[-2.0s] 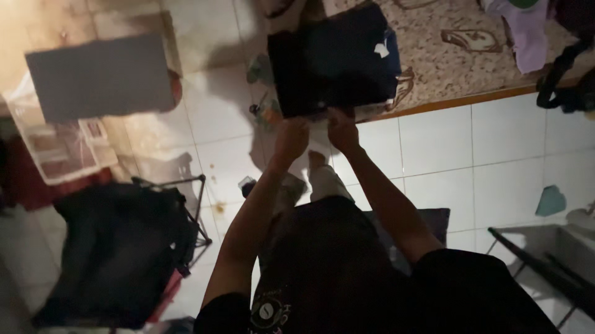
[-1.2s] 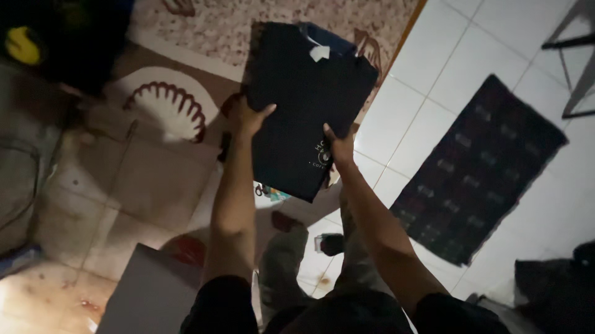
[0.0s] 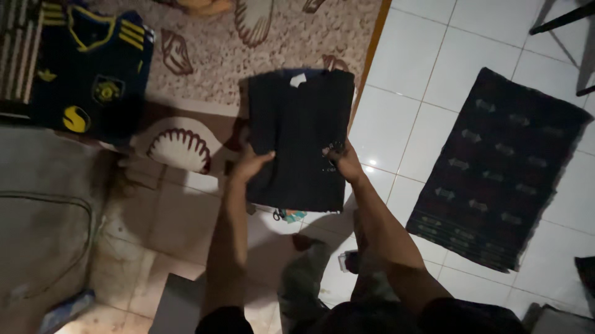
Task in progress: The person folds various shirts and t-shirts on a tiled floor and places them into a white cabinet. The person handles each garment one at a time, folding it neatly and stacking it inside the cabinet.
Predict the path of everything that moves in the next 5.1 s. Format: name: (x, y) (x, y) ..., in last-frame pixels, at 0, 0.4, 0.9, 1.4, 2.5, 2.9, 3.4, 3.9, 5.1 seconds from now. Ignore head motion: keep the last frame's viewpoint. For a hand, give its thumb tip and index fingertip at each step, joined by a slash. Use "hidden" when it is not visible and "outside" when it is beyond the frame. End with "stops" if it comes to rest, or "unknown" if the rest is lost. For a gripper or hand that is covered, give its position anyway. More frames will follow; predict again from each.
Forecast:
stack of folded shirts: (299, 139) (371, 143) (572, 117) outside outside outside outside outside outside
black t-shirt with small round logo: (299, 141) (392, 144) outside outside outside outside outside outside outside
left hand: (274, 153)/(253, 137) (368, 152)/(351, 124) outside outside outside outside outside outside outside
right hand: (324, 151)/(329, 143) (415, 160)/(423, 142) outside outside outside outside outside outside outside

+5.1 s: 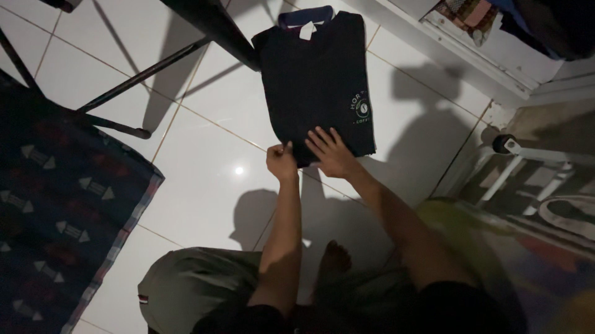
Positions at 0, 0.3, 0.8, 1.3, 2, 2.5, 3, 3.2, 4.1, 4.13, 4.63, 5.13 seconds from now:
black t-shirt with small round logo: (314, 89) (315, 78) (320, 103) (318, 104) (317, 102) (317, 104) (320, 106) (320, 113) (320, 102) (320, 103) (346, 69) (471, 48)
left hand: (290, 144)/(284, 149) (272, 145)/(284, 144) (280, 119)/(292, 119) (288, 105)/(276, 93) (283, 108)/(267, 98) (303, 162)/(298, 156) (295, 163)/(293, 159) (295, 170)/(292, 163) (293, 99)/(282, 82) (298, 99)/(284, 83) (346, 75)/(346, 71) outside
right hand: (314, 167)/(308, 141) (320, 133)/(321, 124) (321, 177)/(311, 162) (354, 100)/(366, 97) (352, 95)/(372, 86) (354, 113)/(366, 119) (367, 152)/(364, 151) (363, 158)/(360, 153) (345, 88)/(351, 76) (344, 90)/(350, 77) (357, 105)/(360, 45) (466, 120)/(517, 82)

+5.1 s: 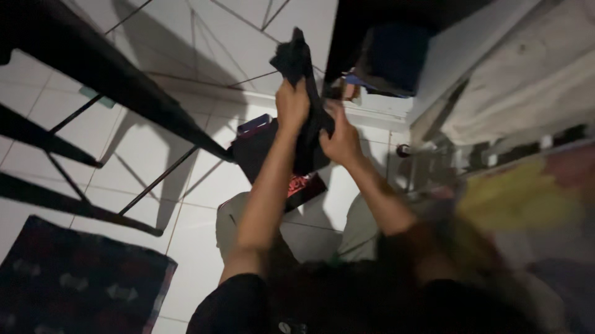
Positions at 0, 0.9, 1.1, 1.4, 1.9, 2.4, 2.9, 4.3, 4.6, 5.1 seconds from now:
black t-shirt with small round logo: (307, 102) (410, 36) outside outside outside outside outside outside outside outside
left hand: (302, 77)/(298, 72) outside outside outside outside outside outside outside outside outside
right hand: (324, 130)/(330, 107) (429, 80)/(428, 81) outside outside outside outside outside outside outside outside

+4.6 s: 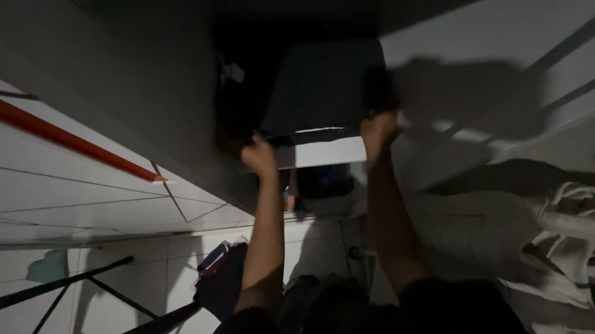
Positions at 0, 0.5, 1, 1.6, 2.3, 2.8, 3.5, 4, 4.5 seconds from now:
black t-shirt with small round logo: (302, 82) (310, 83) (304, 107) stops
black t-shirt with red lettering: (227, 289) (227, 289) (227, 289) (227, 289) outside outside outside outside outside
left hand: (260, 134)/(249, 129) (323, 102)/(307, 76) (282, 142)/(261, 126) (259, 302)/(247, 294) outside outside outside/(250, 333) (247, 325)/(250, 313) (246, 318)/(252, 306)
right hand: (381, 103)/(394, 99) (345, 97)/(366, 77) (339, 138)/(362, 123) (281, 286)/(280, 272) outside/(257, 329) (264, 332)/(258, 323) (255, 327)/(262, 324) outside (285, 330)/(281, 327)

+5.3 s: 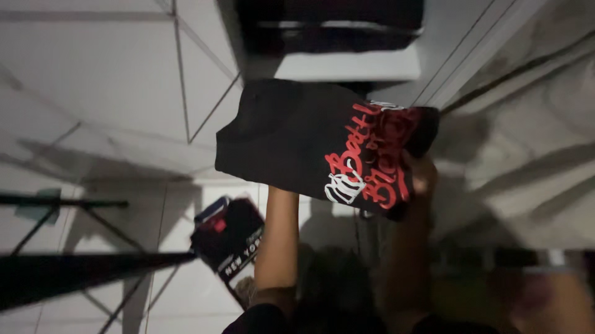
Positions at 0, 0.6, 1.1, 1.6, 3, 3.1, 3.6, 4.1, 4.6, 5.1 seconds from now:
black t-shirt with red lettering: (321, 144) outside (294, 7) (291, 4) hidden hidden hidden hidden hidden hidden
black New York t-shirt: (237, 252) (237, 252) (237, 252) (237, 252) (237, 252) (237, 252) (237, 252) (237, 252) (191, 317) (187, 316)
left hand: (272, 122)/(288, 110) outside (231, 55)/(236, 46) (236, 59)/(245, 67) (269, 216)/(260, 202) (262, 240)/(254, 227) (244, 322)/(238, 314) (241, 326)/(243, 321) (235, 315)/(236, 310) (226, 322)/(232, 313)
right hand: (399, 149)/(390, 137) outside outside (378, 11)/outside (259, 203)/(258, 191) (253, 231)/(249, 219) (253, 311)/(239, 297) (245, 308)/(233, 300) (252, 314)/(230, 300) (249, 307)/(231, 297)

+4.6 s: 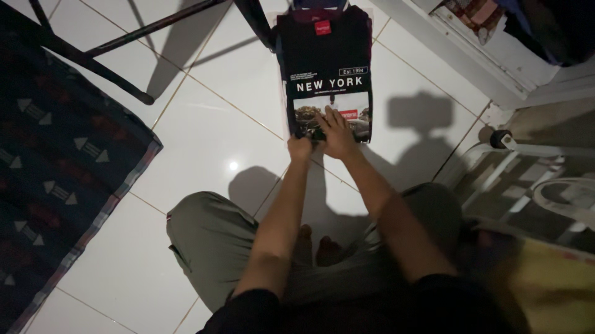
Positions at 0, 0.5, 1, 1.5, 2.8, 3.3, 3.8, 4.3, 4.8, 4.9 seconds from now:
black New York t-shirt: (327, 80) (326, 78) (330, 97) (328, 108) (322, 109) (363, 97) (451, 110) (513, 92) outside outside
left hand: (306, 135)/(307, 132) (297, 133)/(304, 131) (307, 118)/(318, 124) (304, 126)/(299, 114) (302, 117)/(286, 96) (358, 97)/(356, 59) (473, 93)/(467, 80) (562, 51)/(541, 51) outside unknown
right hand: (326, 146)/(317, 116) (325, 137)/(316, 114) (341, 151)/(320, 138) (360, 118)/(371, 117) (339, 102)/(357, 85) (382, 85)/(382, 81) (471, 100)/(458, 102) (565, 76)/(547, 88) outside outside

